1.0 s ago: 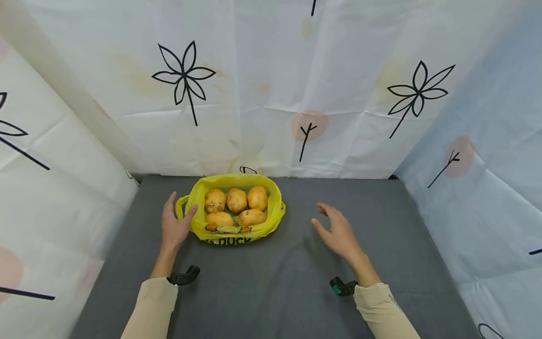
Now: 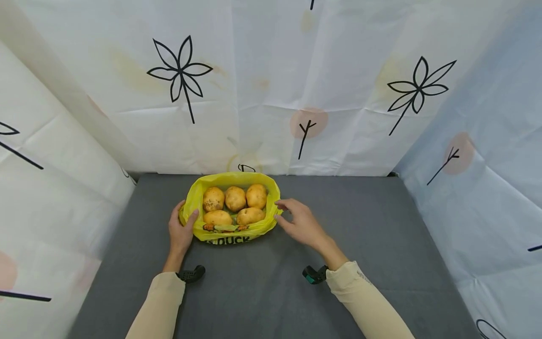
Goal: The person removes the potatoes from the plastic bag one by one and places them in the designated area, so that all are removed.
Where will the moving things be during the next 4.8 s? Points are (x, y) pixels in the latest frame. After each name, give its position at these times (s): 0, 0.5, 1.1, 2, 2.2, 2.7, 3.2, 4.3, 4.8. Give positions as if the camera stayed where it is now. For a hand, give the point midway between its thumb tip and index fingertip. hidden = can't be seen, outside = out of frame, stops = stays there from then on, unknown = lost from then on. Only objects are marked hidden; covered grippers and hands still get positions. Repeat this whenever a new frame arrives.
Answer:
yellow potato: (250, 216) (250, 216) (247, 217) (249, 203) (257, 197) (288, 186) (304, 194) (299, 197) (300, 197)
right hand: (273, 211) (243, 206) (242, 221) (244, 205) (252, 199) (287, 184) (304, 189) (297, 192) (297, 192)

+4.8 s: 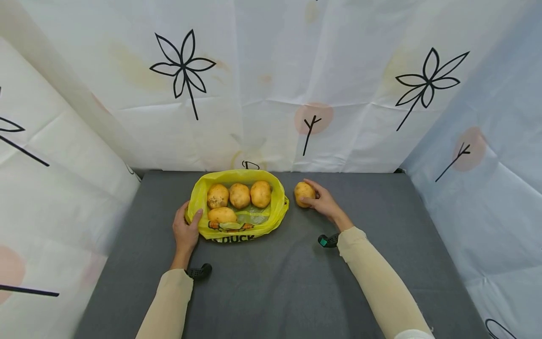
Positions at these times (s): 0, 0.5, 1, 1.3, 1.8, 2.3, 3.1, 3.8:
right hand: (301, 189) (303, 190) (304, 188) (306, 189) (307, 189) (309, 188) (278, 196) (246, 203)

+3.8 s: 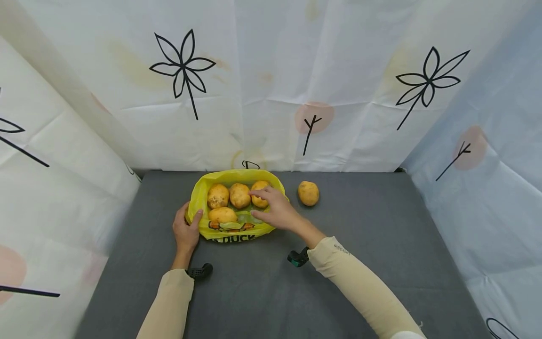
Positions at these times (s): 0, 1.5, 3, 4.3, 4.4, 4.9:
yellow potato: (222, 216) (222, 217) (227, 216) (249, 203) (251, 203) (271, 200)
right hand: (247, 203) (221, 218) (221, 217) (244, 200) (247, 200) (268, 199)

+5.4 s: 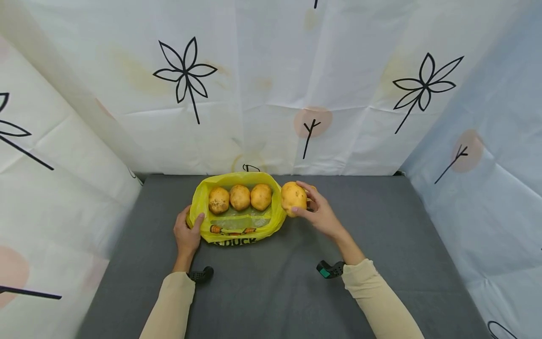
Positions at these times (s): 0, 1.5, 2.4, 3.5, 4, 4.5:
yellow potato: (294, 199) (334, 189) (329, 196) stops
right hand: (293, 196) (336, 183) (331, 191) stops

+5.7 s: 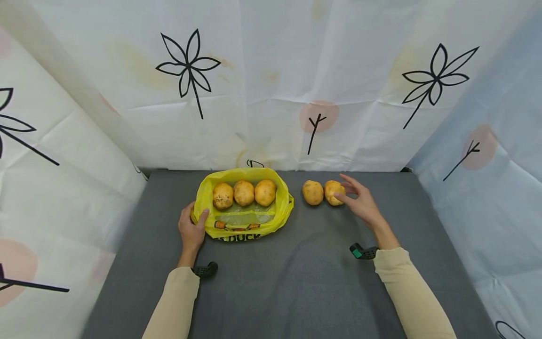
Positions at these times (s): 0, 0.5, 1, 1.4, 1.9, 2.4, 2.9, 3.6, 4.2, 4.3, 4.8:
right hand: (338, 185) (318, 184) (287, 185) (274, 186) (263, 187) (260, 188) (259, 186) (258, 192) (258, 195) (258, 195) (255, 200)

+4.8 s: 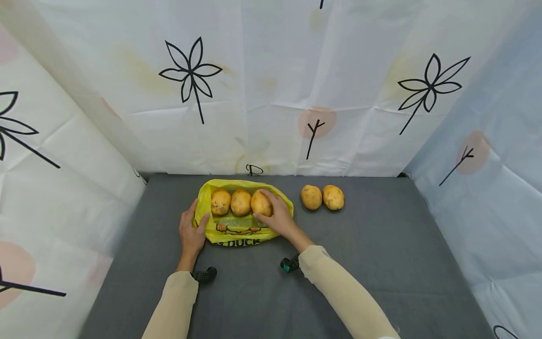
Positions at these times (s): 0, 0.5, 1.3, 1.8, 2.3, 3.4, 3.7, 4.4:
yellow potato: (262, 203) (263, 205) (269, 204) (279, 202) (287, 200) (310, 196) (315, 194) (332, 193)
right hand: (254, 203) (255, 205) (262, 205) (272, 203) (282, 200) (306, 196) (311, 193) (328, 192)

